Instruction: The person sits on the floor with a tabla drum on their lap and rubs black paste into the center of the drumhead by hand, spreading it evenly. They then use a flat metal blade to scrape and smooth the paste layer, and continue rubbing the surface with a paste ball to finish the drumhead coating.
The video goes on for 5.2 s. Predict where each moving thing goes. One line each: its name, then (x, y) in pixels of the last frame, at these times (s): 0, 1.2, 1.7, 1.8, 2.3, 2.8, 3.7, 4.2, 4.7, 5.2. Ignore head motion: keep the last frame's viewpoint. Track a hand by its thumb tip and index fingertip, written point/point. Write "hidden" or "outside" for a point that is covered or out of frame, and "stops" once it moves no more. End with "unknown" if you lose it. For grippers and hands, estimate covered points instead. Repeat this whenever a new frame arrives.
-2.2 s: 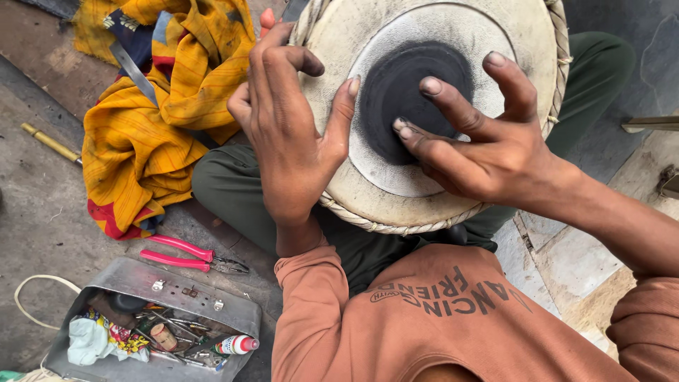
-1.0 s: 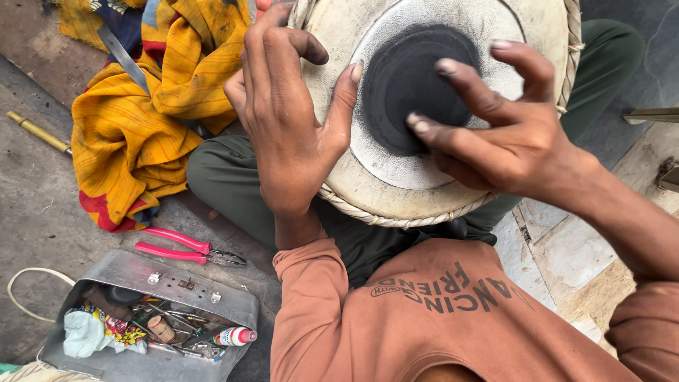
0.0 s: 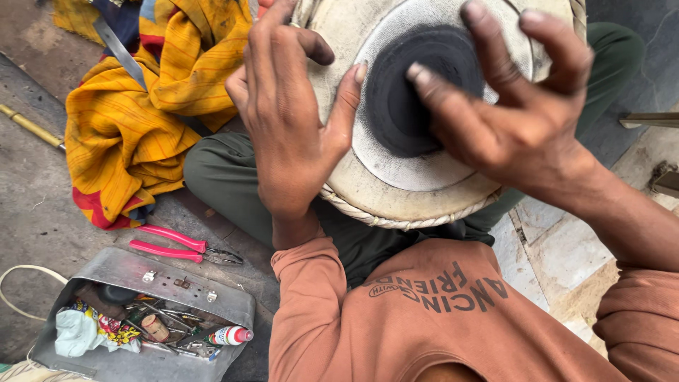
tabla drum: (435, 93) (435, 94) (433, 97) (431, 99) (441, 93) (437, 87) (430, 100) (460, 134) (485, 178) (439, 129)
flat metal blade: (144, 84) (144, 84) (144, 84) (144, 84) (144, 84) (144, 84) (144, 84) (144, 84) (144, 84) (171, 91)
left hand: (359, 70)/(319, 54) (358, 73)/(321, 61) (335, 69)/(289, 61) (304, 57)/(261, 63) (365, 74)/(313, 1) (360, 69)/(312, 24) (351, 83)/(310, 54) (411, 121)/(366, 110) (448, 190)/(415, 193) (249, 109)/(252, 120)
right hand: (445, 120)/(425, 92) (446, 130)/(433, 103) (515, 142)/(564, 87) (518, 124)/(564, 67) (463, 142)/(444, 119) (445, 129)/(433, 100) (467, 170)/(467, 135) (488, 241)/(486, 176) (517, 245)/(560, 212) (517, 185)/(612, 151)

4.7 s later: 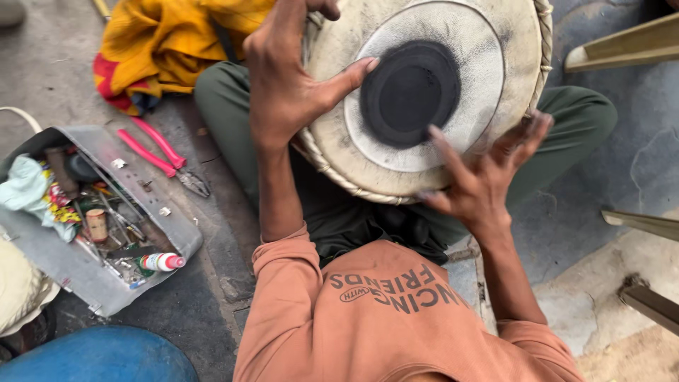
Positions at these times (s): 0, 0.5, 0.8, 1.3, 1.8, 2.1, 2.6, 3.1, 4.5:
tabla drum: (420, 89) (413, 53) (407, 30) (415, 12) outside stops
flat metal blade: (221, 34) (193, 4) outside outside (226, 2) outside outside outside outside
left hand: (371, 55)/(328, 10) outside/(242, 2) outside (170, 2)/outside (247, 9)/(247, 7) outside outside (475, 21)/(457, 9) outside
right hand: (439, 201)/(481, 144) (456, 133)/(550, 108) (452, 107)/(539, 81) (465, 60)/(562, 5) (439, 40)/outside outside outside outside outside

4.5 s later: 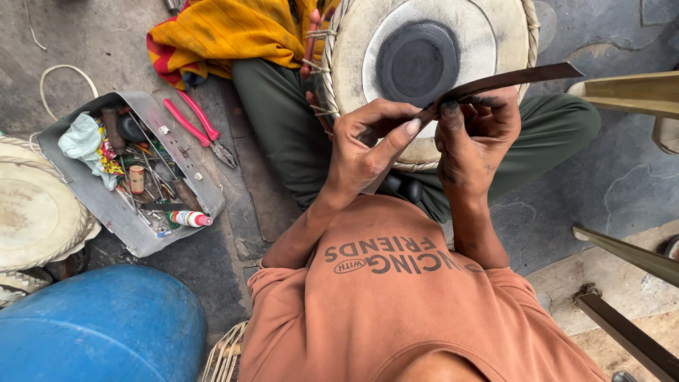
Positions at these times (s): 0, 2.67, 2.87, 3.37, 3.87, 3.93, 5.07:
flat metal blade: (493, 84) (632, 143) (583, 129) (485, 90) (428, 93) (425, 83) (410, 32)
left hand: (413, 126)/(418, 113) (496, 63)/(515, 17) (464, 143)/(472, 115) (413, 144)/(403, 110) (380, 101)/(394, 82) (377, 93)/(387, 76) (358, 53)/(373, 33)
right hand: (451, 106)/(472, 103) (617, 138)/(667, 145) (555, 124)/(595, 127) (473, 119)/(475, 113) (470, 107)/(474, 101) (470, 104)/(474, 98) (445, 76)/(446, 51)

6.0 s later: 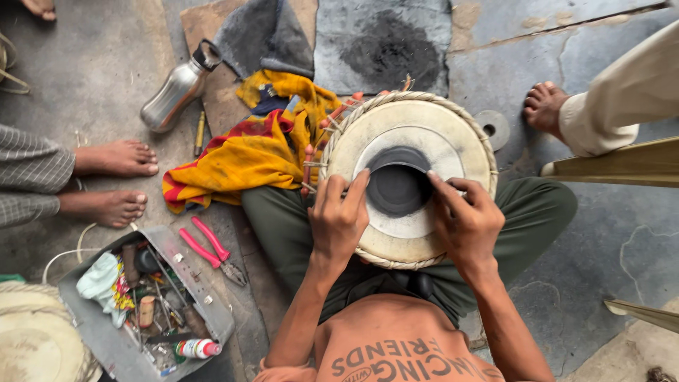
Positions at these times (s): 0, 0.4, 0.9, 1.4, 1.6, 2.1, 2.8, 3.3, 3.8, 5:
flat metal blade: (399, 164) (377, 186) (355, 176) (337, 167) (353, 184) (396, 170) (403, 166) (408, 165) (411, 163) (323, 157)
left hand: (356, 187)/(367, 173) (339, 206)/(347, 193) (325, 197)/(328, 186) (311, 188)/(313, 177) (318, 202)/(321, 191) (338, 206)/(336, 199) (364, 211)/(362, 205) (372, 218)/(370, 211) (374, 222)/(372, 214) (321, 194)/(318, 191)
right hand: (441, 198)/(434, 176) (418, 206)/(405, 187) (389, 195)/(375, 178) (371, 182)/(357, 170) (381, 196)/(368, 182) (403, 193)/(418, 177) (385, 204)/(375, 193) (399, 189)/(392, 181) (410, 179)/(402, 168) (393, 61)/(384, 65)

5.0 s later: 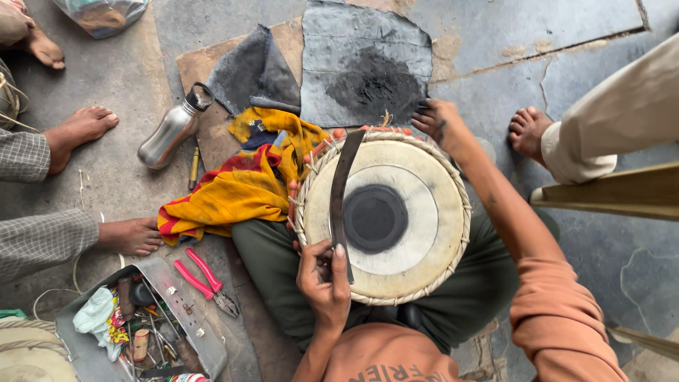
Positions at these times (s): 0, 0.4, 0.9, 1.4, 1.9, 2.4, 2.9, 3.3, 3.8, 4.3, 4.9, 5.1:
flat metal blade: (338, 199) (338, 201) (337, 204) (342, 199) (318, 221) (321, 195) (327, 221) (330, 205) (294, 226) (298, 197) stops
grey cloth with black powder: (366, 66) (366, 66) (366, 66) (371, 62) (371, 62) (372, 58) (355, 63) (349, 83) (343, 97) stops
left hand: (338, 250)/(333, 244) (339, 246)/(335, 242) (339, 252)/(334, 246) (344, 246)/(338, 241) (333, 240)/(323, 239) (335, 221)/(321, 218) (333, 237)/(321, 234) (337, 247)/(333, 242) (316, 264)/(307, 256) (311, 246)/(306, 239) stops
right hand: (423, 72)/(410, 77) (398, 71)/(390, 52) (418, 88)/(413, 82) (411, 67)/(422, 54) (398, 43)/outside (401, 21)/outside (389, 42)/(377, 31) (390, 118)/(372, 93) (409, 248)/(399, 214) (378, 260)/(365, 229) (379, 270)/(365, 234) (379, 260)/(366, 228)

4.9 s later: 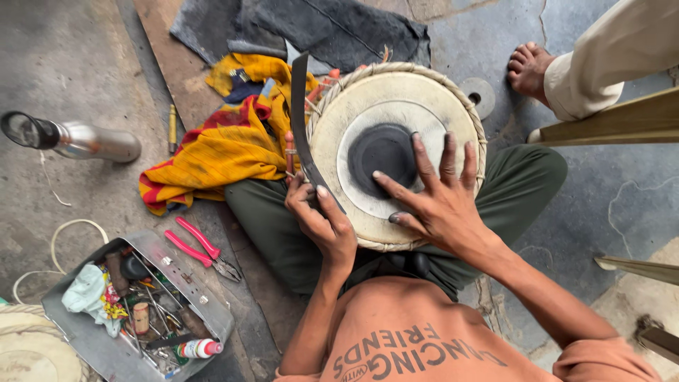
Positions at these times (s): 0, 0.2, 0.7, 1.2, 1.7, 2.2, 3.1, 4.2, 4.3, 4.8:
tabla drum: (393, 157) (393, 156) (394, 157) (395, 157) (406, 139) (407, 141) (394, 143) (395, 149) stops
flat metal blade: (300, 138) (303, 138) (303, 136) (288, 147) (257, 194) (307, 65) (343, 209) (340, 78) stops
left hand: (322, 190)/(313, 184) (323, 189)/(314, 184) (324, 191)/(315, 186) (319, 193)/(313, 187) (291, 232)/(285, 228) (317, 139)/(311, 137) (339, 244)/(340, 241) (323, 150)/(315, 150) stops
right hand: (391, 208)/(377, 173) (391, 199)/(377, 166) (393, 205)/(378, 174) (414, 184)/(417, 147) (431, 173)/(424, 137) (414, 197)/(402, 158) (434, 188)/(422, 157) (423, 200)/(414, 157) (418, 203)/(408, 162) (425, 194)/(421, 155)

